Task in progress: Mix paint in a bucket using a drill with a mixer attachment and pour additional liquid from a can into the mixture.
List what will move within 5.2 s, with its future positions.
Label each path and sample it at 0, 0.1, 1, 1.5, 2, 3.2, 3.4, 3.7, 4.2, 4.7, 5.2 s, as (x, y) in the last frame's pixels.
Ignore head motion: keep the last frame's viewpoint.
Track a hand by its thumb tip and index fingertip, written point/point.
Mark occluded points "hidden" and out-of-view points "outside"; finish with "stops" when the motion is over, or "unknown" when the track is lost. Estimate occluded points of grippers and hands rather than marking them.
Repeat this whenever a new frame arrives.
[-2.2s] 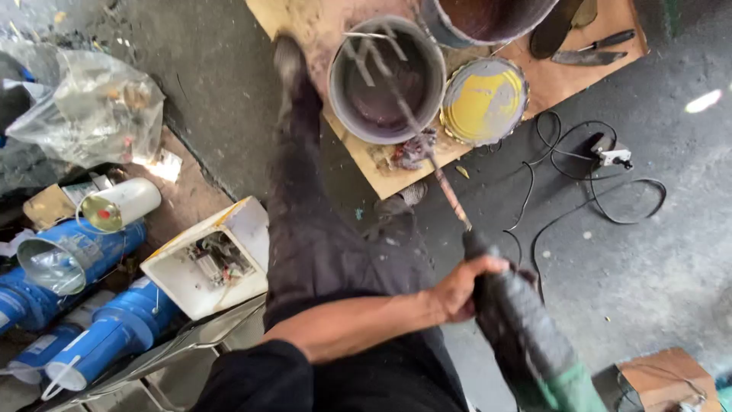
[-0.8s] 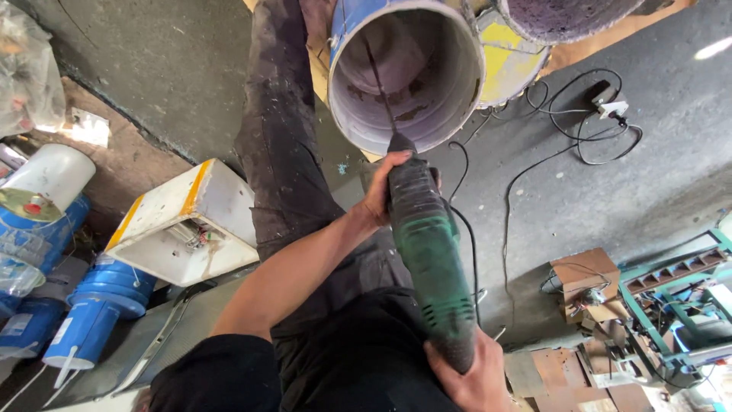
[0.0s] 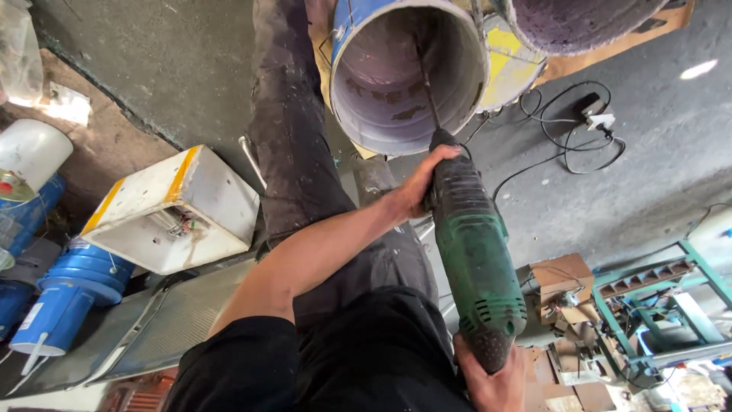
green drill with mixer attachment: (464, 217) (463, 221) (423, 201) (475, 200) (450, 226) (466, 216) (463, 223) (434, 220) (439, 192) (462, 208) (410, 199)
left hand: (452, 149)/(472, 170) (451, 155)/(470, 175) (401, 121)/(435, 143) (450, 132)/(471, 151) (429, 163)/(447, 177) (450, 148)/(468, 166) (445, 158)/(462, 178) (413, 155)/(435, 173) (410, 117)/(440, 134) (442, 144)/(461, 165) (386, 126)/(421, 145)
right hand: (459, 342)/(467, 336) (460, 345)/(467, 339) (447, 344)/(462, 327) (482, 344)/(488, 343) (468, 361)/(475, 349) (469, 361)/(473, 347) (470, 368)/(475, 353) (453, 368)/(463, 350) (451, 350)/(463, 338) (467, 358)/(474, 353) (439, 353)/(454, 326)

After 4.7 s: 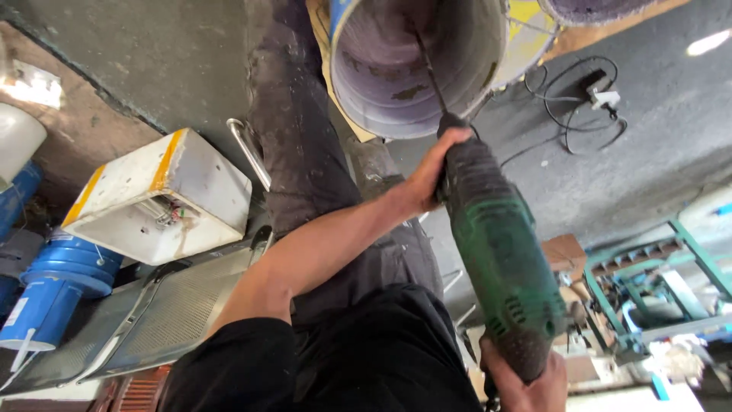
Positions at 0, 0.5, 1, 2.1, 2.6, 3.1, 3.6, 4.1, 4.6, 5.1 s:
green drill with mixer attachment: (483, 200) (434, 192) (483, 183) (451, 181) (491, 195) (442, 191) (520, 183) (474, 214) (476, 186) (497, 207)
left hand: (463, 133)/(481, 155) (408, 114)/(443, 134) (458, 102)/(481, 123) (421, 99)/(452, 117) (464, 129)/(484, 144) (412, 126)/(438, 140) (486, 106)/(510, 121) (448, 153)/(466, 167) (445, 115)/(470, 132) (472, 143)/(489, 159)
right hand: (487, 351)/(493, 345) (465, 349)/(478, 321) (489, 343)/(504, 331) (470, 340)/(489, 318) (505, 336)/(513, 326) (476, 328)/(492, 324) (544, 317)/(545, 305) (495, 342)/(503, 342) (494, 323)/(501, 325) (507, 336)/(513, 342)

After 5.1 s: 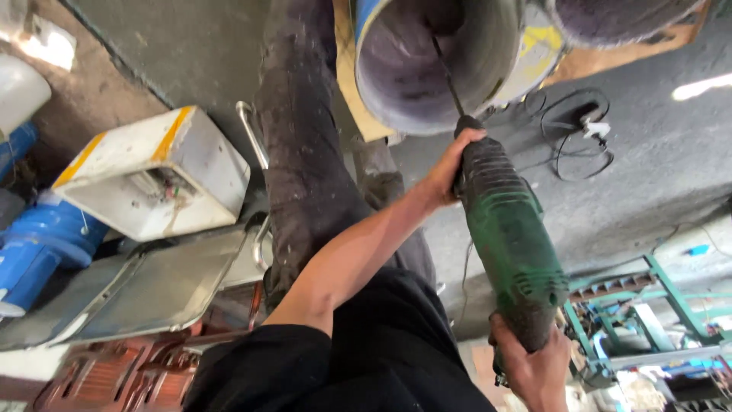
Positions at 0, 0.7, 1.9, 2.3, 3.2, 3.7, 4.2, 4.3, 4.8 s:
green drill with mixer attachment: (496, 197) (472, 174) (457, 169) (512, 172) (496, 142) (509, 166) (462, 182) (461, 178) (479, 229)
left hand: (478, 135)/(492, 153) (445, 100)/(467, 119) (436, 98)/(460, 114) (487, 97)/(505, 113) (455, 68)/(479, 86) (483, 102)/(504, 119) (437, 116)/(457, 132) (438, 113)/(458, 130) (473, 160)/(484, 180)
right hand: (496, 321)/(501, 328) (481, 306)/(493, 307) (473, 310)/(492, 302) (518, 300)/(530, 301) (516, 291)/(525, 285) (520, 298)/(531, 305) (481, 309)/(496, 313) (482, 311)/(497, 310) (476, 340)/(479, 333)

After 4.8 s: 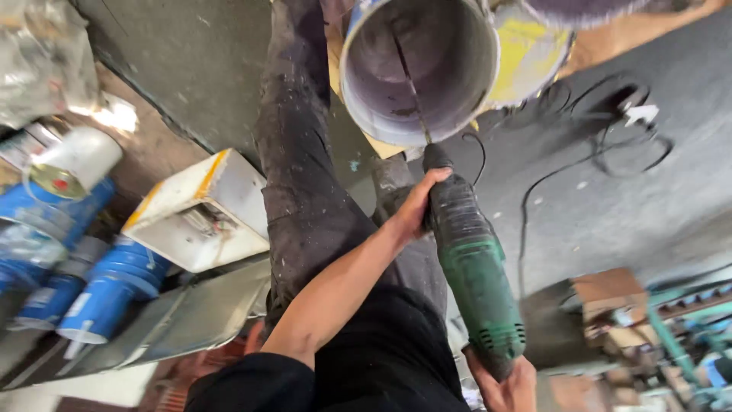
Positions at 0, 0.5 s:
left hand: (444, 166)/(461, 184) (465, 169)/(476, 185)
right hand: (470, 351)/(476, 343) (451, 326)/(458, 314)

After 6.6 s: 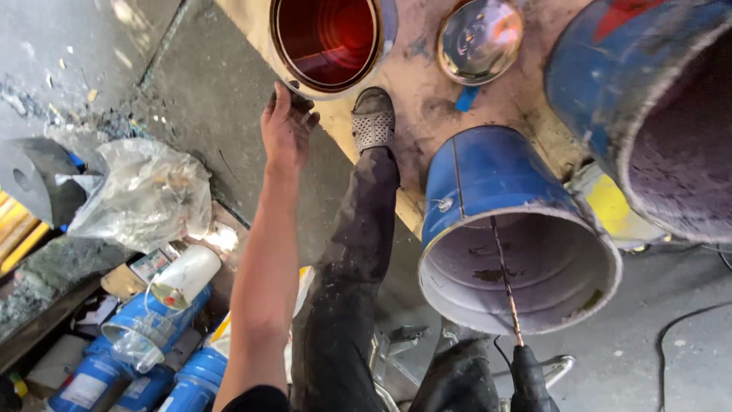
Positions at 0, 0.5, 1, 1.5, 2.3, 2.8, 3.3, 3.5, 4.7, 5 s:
blue metal can with flammable label: (329, 40) (326, 156) (327, 374) (391, 351) (399, 372) (397, 361) (395, 343) (392, 334) (371, 411) outside
left hand: (280, 84)/(295, 89) (291, 188)/(299, 185) (243, 302)/(251, 302) (278, 324)/(283, 316) outside outside outside (273, 375)/(264, 372) unknown

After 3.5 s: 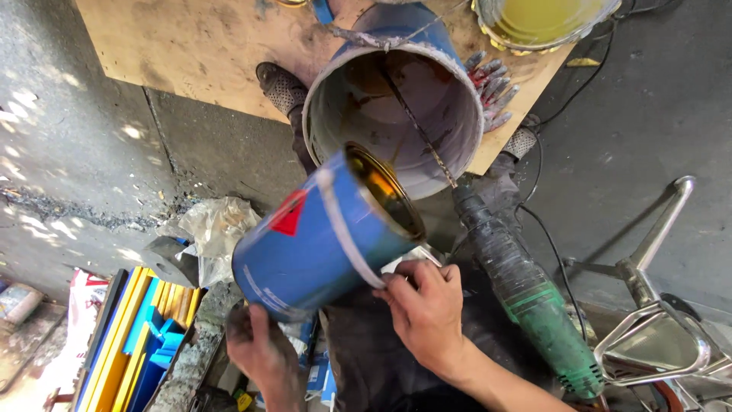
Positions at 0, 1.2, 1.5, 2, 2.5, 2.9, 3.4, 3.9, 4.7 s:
blue metal can with flammable label: (326, 235) (306, 296) (317, 298) (313, 294) (302, 261) (358, 215) (358, 216) (304, 168) (301, 182)
right hand: (379, 291)/(385, 282) (383, 327)/(396, 305) (399, 325)/(403, 304) (398, 314)/(400, 301) (402, 312)/(408, 306) (394, 313)/(406, 298) (362, 326)/(365, 308) (302, 277)/(292, 272) (347, 298)/(350, 277)

